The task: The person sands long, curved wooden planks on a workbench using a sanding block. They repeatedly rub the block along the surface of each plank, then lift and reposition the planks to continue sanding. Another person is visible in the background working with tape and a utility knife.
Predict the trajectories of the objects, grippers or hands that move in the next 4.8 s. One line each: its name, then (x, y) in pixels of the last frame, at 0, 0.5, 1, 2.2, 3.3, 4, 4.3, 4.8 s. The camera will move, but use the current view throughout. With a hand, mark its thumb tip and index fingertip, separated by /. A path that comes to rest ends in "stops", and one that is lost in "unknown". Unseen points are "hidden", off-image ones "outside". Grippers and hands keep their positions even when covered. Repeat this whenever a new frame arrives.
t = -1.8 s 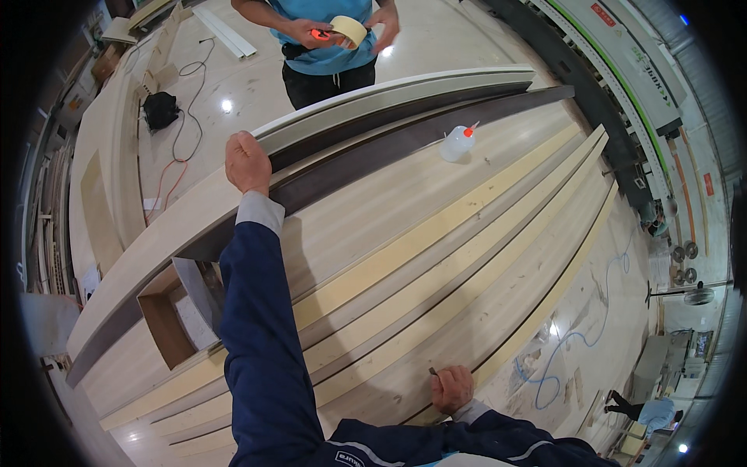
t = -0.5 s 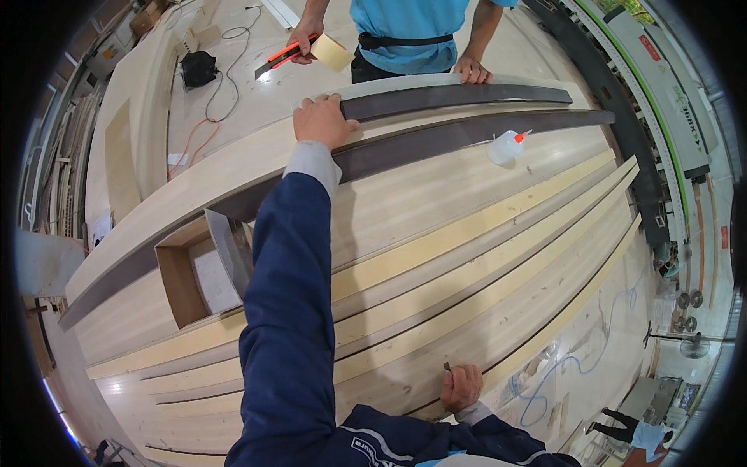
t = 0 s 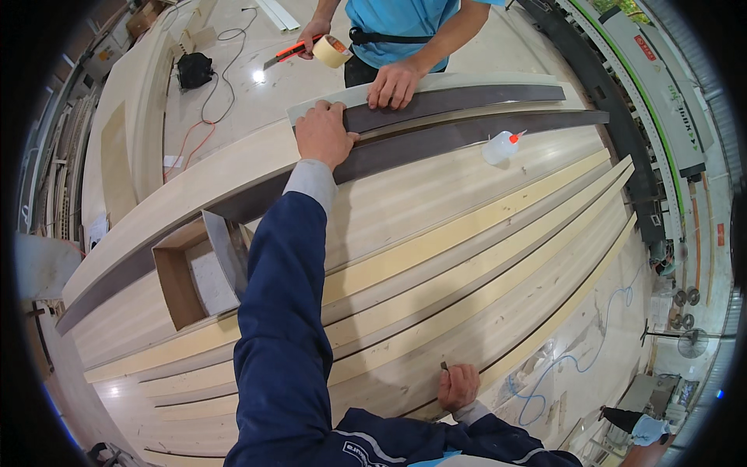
small dark sanding tool: (445, 367) (444, 366) (443, 364) (441, 358) hidden hidden (466, 369) (378, 421)
short dark plank with pale side panel: (441, 97) (444, 98) (454, 95) (456, 101) stops
left hand: (354, 136)/(342, 109) (355, 137)/(342, 110) (355, 138)/(340, 111) (366, 347)/(350, 323) (217, 438)/(198, 428) (220, 439)/(200, 430) stops
right hand: (444, 373)/(449, 373) (444, 373)/(449, 374) (443, 372)/(447, 372) (442, 367)/(447, 367) (405, 402)/(402, 393) (313, 430)/(308, 426) (461, 378)/(462, 370) (409, 406)/(409, 395)

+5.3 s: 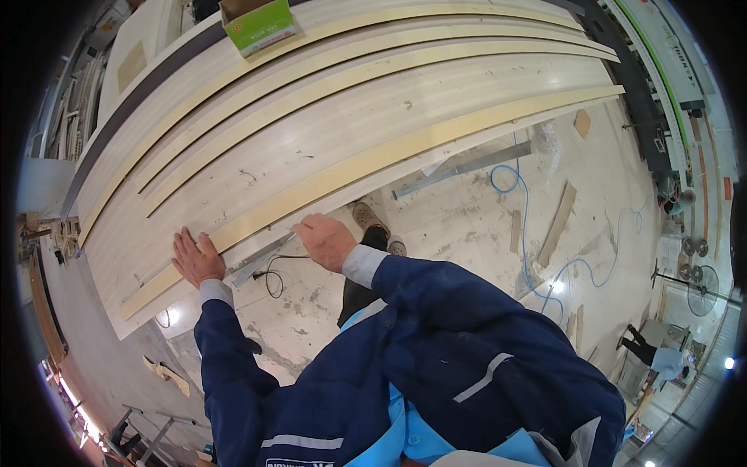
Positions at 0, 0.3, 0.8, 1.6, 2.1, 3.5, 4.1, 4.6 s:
small dark sanding tool: (293, 230) (478, 125) (414, 156) (298, 222) (481, 236) hidden hidden (442, 137)
left hand: (203, 235)/(184, 227) (204, 235)/(184, 227) (203, 239)/(184, 227) (166, 276)/(149, 269) (314, 220)/(288, 191) (244, 194)/(217, 190) (191, 247)/(173, 241) (193, 247)/(176, 236)
right hand: (315, 228)/(307, 220) (472, 134)/(474, 126) (266, 253)/(264, 248) (305, 239)/(304, 229) (482, 238)/(481, 236) (473, 139)/(469, 126) (425, 156)/(423, 152) (422, 151)/(423, 137)

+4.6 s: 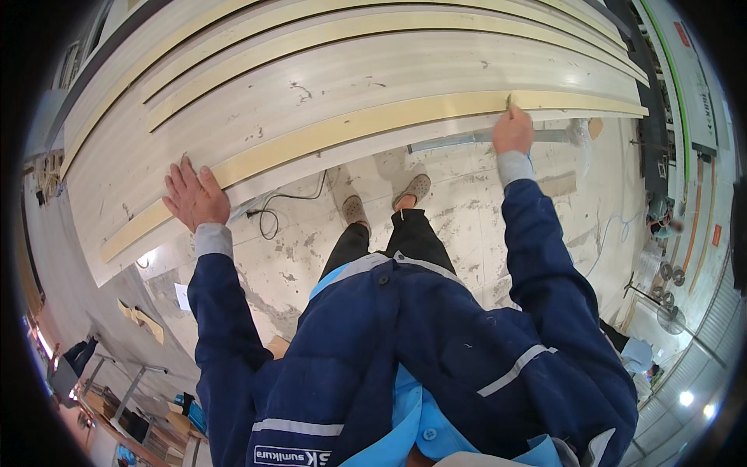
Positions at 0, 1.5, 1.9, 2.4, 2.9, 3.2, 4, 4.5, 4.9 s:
small dark sanding tool: (509, 104) hidden hidden hidden hidden hidden hidden (601, 101) (601, 98)
left hand: (205, 170)/(184, 157) (148, 218)/(129, 202) (144, 231)/(125, 214) (239, 137)/(211, 120) (311, 112)/(282, 89) (296, 115)/(271, 92) (265, 130)/(235, 119) (321, 118)/(276, 137) (352, 101)/(309, 111)
right hand: (487, 112)/(489, 99) (309, 170)/(309, 164) (206, 237)/(203, 232) (328, 169)/(324, 160) (484, 94)/(485, 86) (495, 96)/(493, 86) (591, 114)/(589, 108) (601, 107)/(600, 100) (536, 116)/(530, 110)

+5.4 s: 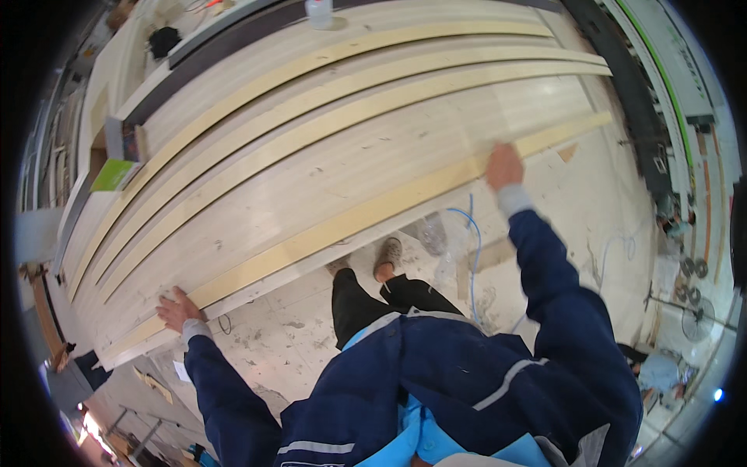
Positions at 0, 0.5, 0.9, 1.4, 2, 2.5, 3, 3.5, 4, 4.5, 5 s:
small dark sanding tool: (492, 140) (490, 134) (494, 143) (497, 155) hidden hidden hidden (330, 268) (382, 218) (435, 168) (481, 127)
left hand: (175, 289)/(160, 299) (176, 289)/(160, 296) (174, 290)/(158, 296) (182, 285)/(165, 274) (174, 285)/(159, 275) (162, 308)/(150, 299) (164, 307)/(152, 298) (176, 299)/(159, 291) (330, 271)/(317, 231) (366, 246)/(362, 214) (264, 229)/(233, 224)
right hand: (493, 155)/(495, 150) (490, 145)/(490, 144) (335, 259)/(326, 244) (497, 163)/(499, 153) (225, 304)/(220, 298) (361, 234)/(356, 217) (328, 244)/(327, 238) (334, 280)/(332, 268) (471, 357)/(476, 361) (521, 266)/(520, 275) (476, 122)/(482, 123)

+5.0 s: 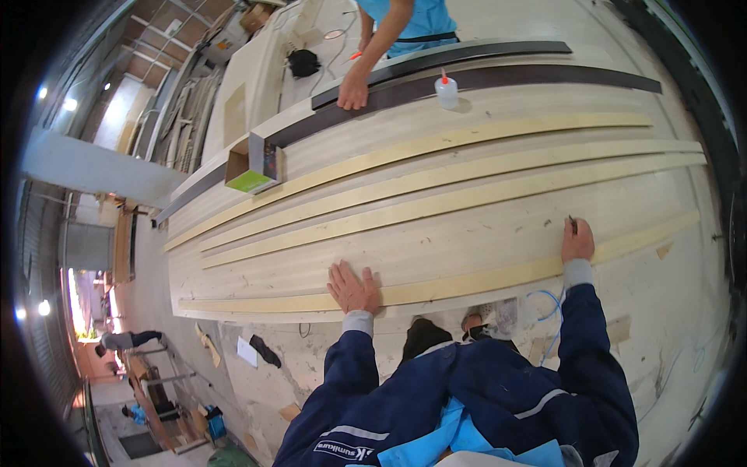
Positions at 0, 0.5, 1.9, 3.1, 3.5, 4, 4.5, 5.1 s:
small dark sanding tool: (573, 224) (574, 226) (582, 244) (563, 223) stops
left hand: (372, 270)/(347, 258) (368, 275)/(342, 263) (372, 119)/(355, 97) (331, 262)/(312, 260) (329, 275)/(316, 272) unknown
right hand: (570, 219)/(575, 220) (570, 221)/(574, 223) (577, 236)/(581, 235) (562, 221)/(565, 223) (564, 220)/(567, 217) (567, 218)/(569, 215) (562, 218)/(567, 222) (560, 219)/(566, 221)

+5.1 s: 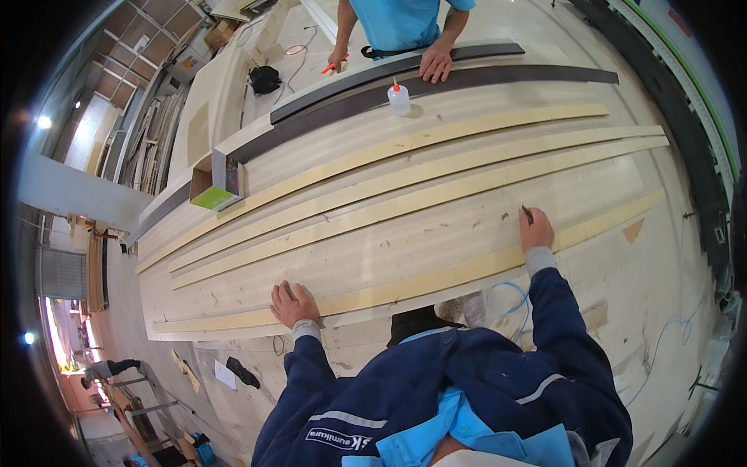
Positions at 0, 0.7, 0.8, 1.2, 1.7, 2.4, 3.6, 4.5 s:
small dark sanding tool: (528, 214) (540, 226) (541, 227) (546, 231) (551, 235) (554, 234) hidden (548, 231)
long dark brown plank: (321, 117) (321, 117) (337, 107) (338, 104) (337, 96) (323, 99) (319, 99) (337, 91)
left hand: (298, 287)/(284, 284) (352, 125)/(343, 102) (354, 124)/(347, 103) (354, 121)/(346, 102) (363, 106)/(347, 104) (361, 108)/(354, 98) (363, 110)/(357, 97) (357, 105)/(355, 96)
right hand: (522, 212)/(528, 215) (538, 223)/(540, 220) (539, 224)/(541, 222) (543, 231)/(546, 226) (546, 233)/(549, 229) (549, 231)/(554, 230) (553, 233)/(558, 232) (544, 229)/(547, 227)

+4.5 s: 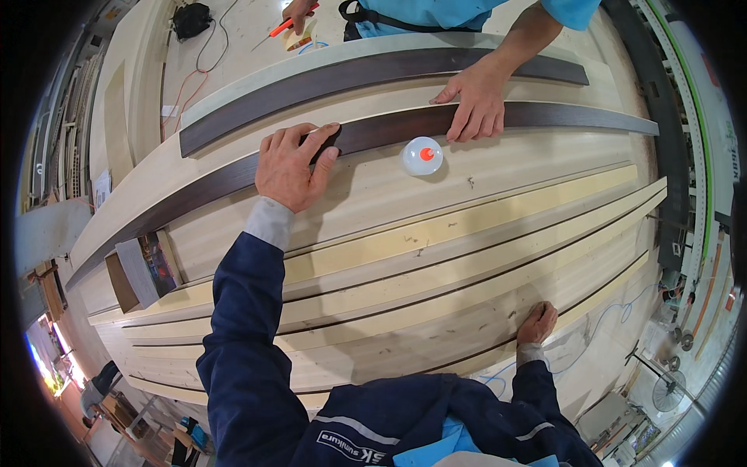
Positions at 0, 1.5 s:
left hand: (338, 152)/(332, 126) (315, 135)/(296, 108)

